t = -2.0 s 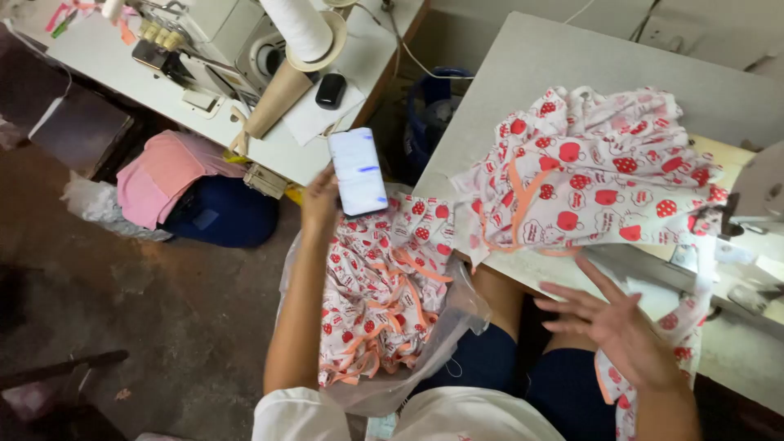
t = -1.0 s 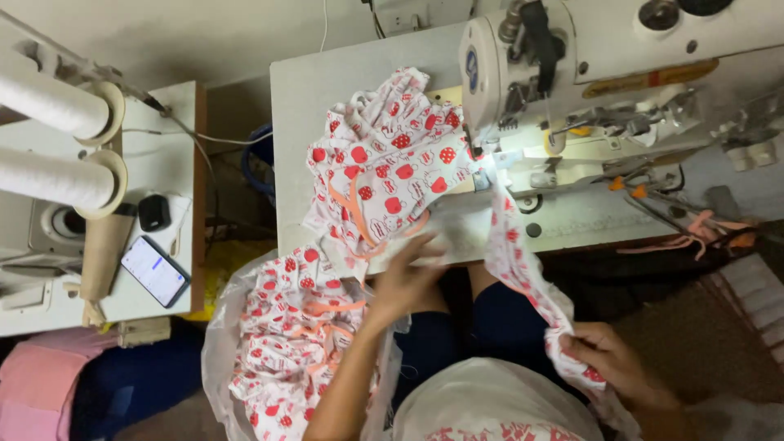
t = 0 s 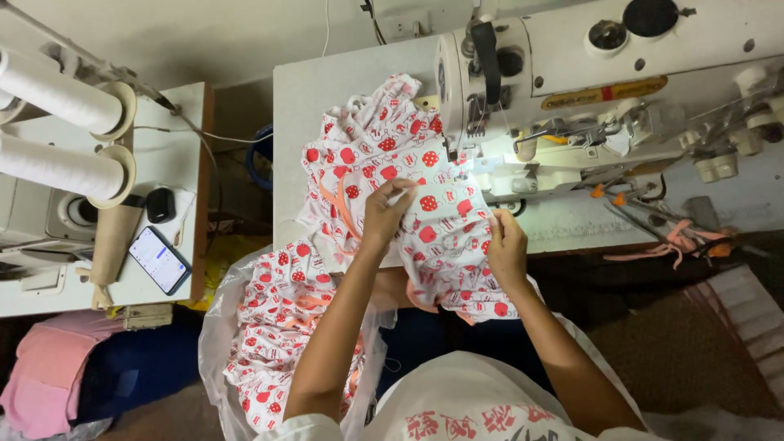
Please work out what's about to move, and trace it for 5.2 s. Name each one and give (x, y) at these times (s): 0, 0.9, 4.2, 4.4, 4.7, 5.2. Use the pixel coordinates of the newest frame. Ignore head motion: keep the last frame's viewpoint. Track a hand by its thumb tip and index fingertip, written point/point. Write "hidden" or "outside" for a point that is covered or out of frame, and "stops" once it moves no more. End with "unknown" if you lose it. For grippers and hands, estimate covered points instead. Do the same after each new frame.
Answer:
bundle of strawberry-print garments: (368, 153) (368, 153) (358, 170) (359, 169) (358, 169) (359, 161)
left hand: (416, 191)/(416, 182) (422, 178)/(415, 179) (443, 142)/(443, 123) (438, 148)/(440, 127) (440, 141)/(442, 130) (435, 143)/(441, 122)
right hand: (491, 220)/(486, 223) (490, 262)/(480, 279) unknown

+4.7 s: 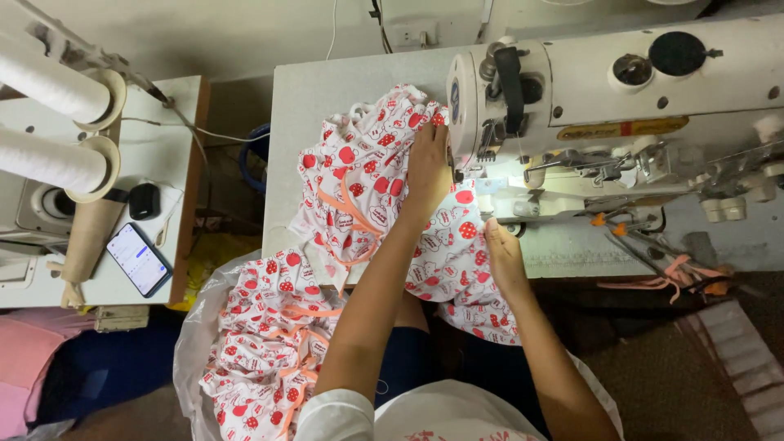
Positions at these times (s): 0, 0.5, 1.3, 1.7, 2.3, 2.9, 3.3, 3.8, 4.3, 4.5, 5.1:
bundle of strawberry-print garments: (364, 172) (364, 166) (360, 165) (358, 166) (359, 165) (359, 165) (353, 143) stops
strawberry-print garment piece: (453, 257) (448, 243) (441, 232) (439, 234) (437, 231) (439, 221) (444, 220) (431, 228) (421, 224) (419, 218) (409, 191)
left hand: (445, 148)/(448, 138) (440, 150)/(447, 130) (458, 126)/(455, 95) (451, 124)/(457, 106) (453, 124)/(462, 96) (455, 97)/(463, 94) (436, 216)/(402, 185) (373, 239)/(374, 250) (365, 178)/(364, 195) (363, 159)/(362, 173) (345, 103)/(345, 116)
right hand: (491, 225)/(473, 236) (469, 283)/(454, 290) (469, 284)/(454, 292) (469, 283)/(458, 296) (465, 282)/(466, 304) (467, 268)/(469, 292) (469, 236)/(468, 261) (483, 266)/(475, 290) (477, 292)/(472, 307) (478, 282)/(470, 301) (472, 247)/(465, 267)

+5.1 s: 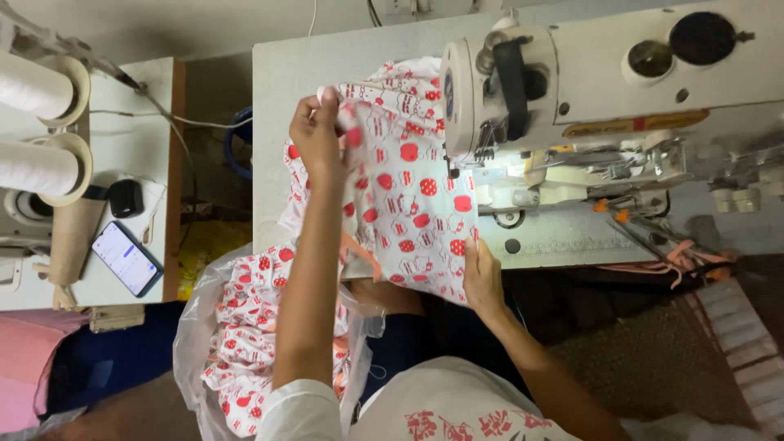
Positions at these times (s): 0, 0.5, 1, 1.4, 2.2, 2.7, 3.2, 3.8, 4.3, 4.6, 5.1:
strawberry-print garment piece: (404, 196) (412, 219) (403, 206) (397, 174) (374, 188) (374, 188) (374, 188) (374, 188) (374, 188) (374, 188) hidden
strawberry-print garment piece: hidden hidden hidden hidden (513, 303) (448, 269) (452, 263) (444, 301) (442, 266) (433, 250) (421, 228)
left hand: (331, 95)/(331, 109) (363, 264)/(359, 268) (350, 206)/(345, 220) (342, 156)/(338, 163) (460, 257)/(433, 215) (413, 227)/(406, 222) (435, 189)/(419, 189) (415, 202)/(406, 201) (421, 184)/(406, 177) (420, 157)/(402, 153) (400, 166)/(374, 145)
right hand: (472, 242)/(465, 261) (470, 254)/(464, 266) (485, 319)/(489, 338) (474, 268)/(471, 293) (538, 377)/(529, 363) (507, 292)/(511, 273) (490, 232)/(485, 232) (490, 324)/(469, 312) (481, 285)/(465, 280) (475, 265)/(468, 284) (470, 216)/(463, 235)

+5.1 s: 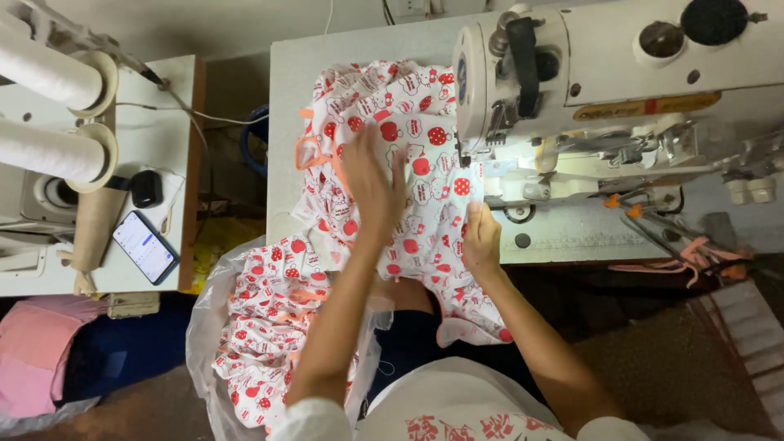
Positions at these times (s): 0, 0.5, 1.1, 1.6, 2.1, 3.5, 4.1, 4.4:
bundle of strawberry-print garments: (341, 135) (341, 135) (341, 135) (341, 135) (341, 135) (346, 150) (242, 373) (249, 362)
strawberry-print garment piece: (426, 214) (421, 227) (416, 206) (410, 184) (422, 199) (420, 152) (409, 239) (409, 239)
strawberry-print garment piece: hidden hidden hidden hidden hidden (485, 285) (502, 277) (500, 280)
left hand: (407, 152)/(382, 130) (363, 219)/(357, 222) (357, 132)/(351, 138) (402, 216)/(345, 186) (364, 229)/(362, 235) (344, 192)/(303, 174) (254, 394)/(247, 416) (184, 298)/(155, 291)
right hand: (475, 205)/(468, 224) (486, 245)/(474, 261) (486, 253)/(477, 272) (478, 204)/(469, 223) (493, 296)/(484, 316) (487, 203)/(476, 220) (515, 212)/(499, 237) (516, 216)/(499, 240)

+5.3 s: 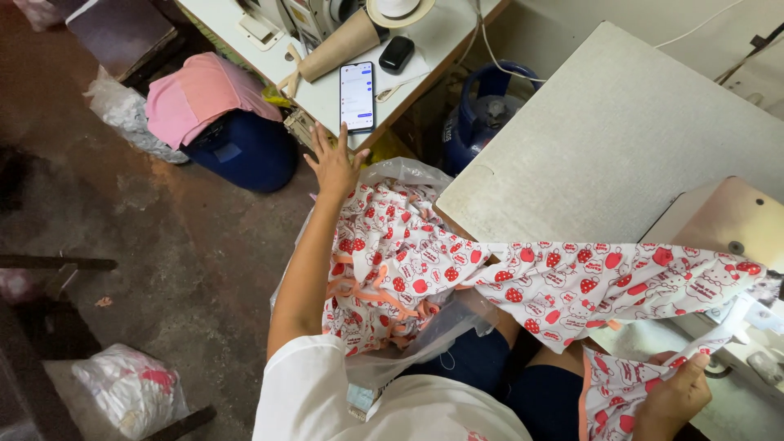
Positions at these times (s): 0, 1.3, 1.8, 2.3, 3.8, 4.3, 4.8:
left hand: (369, 149)/(344, 123) (366, 147)/(340, 129) (377, 154)/(353, 128) (379, 152)/(358, 125) (395, 117)/(365, 99) (392, 100)/(354, 76) (388, 94)/(343, 68)

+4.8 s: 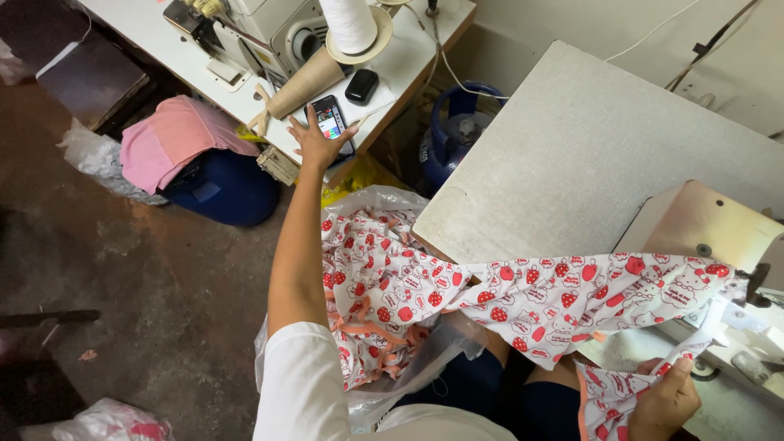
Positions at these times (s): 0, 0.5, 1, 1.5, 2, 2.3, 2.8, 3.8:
smartphone: (330, 127) (329, 133) (336, 128) (346, 147) stops
strawberry-print garment piece: (570, 296) (570, 296) (570, 296) (568, 256) (653, 252) stops
strawberry-print garment piece: (612, 398) (618, 399) (633, 399) (619, 439) outside (603, 392) (611, 371) (608, 368)
left hand: (356, 129)/(310, 106) (353, 141)/(306, 111) (351, 133)/(323, 127) (532, 279)/(547, 283) (670, 348)/(660, 345) (628, 313)/(600, 296) (692, 299)/(657, 287) (685, 295)/(660, 280)
right hand: (690, 362)/(642, 366) (696, 366)/(647, 369) (689, 390)/(662, 397) outside outside outside/(658, 427) (695, 366)/(681, 363) (674, 378)/(650, 365)

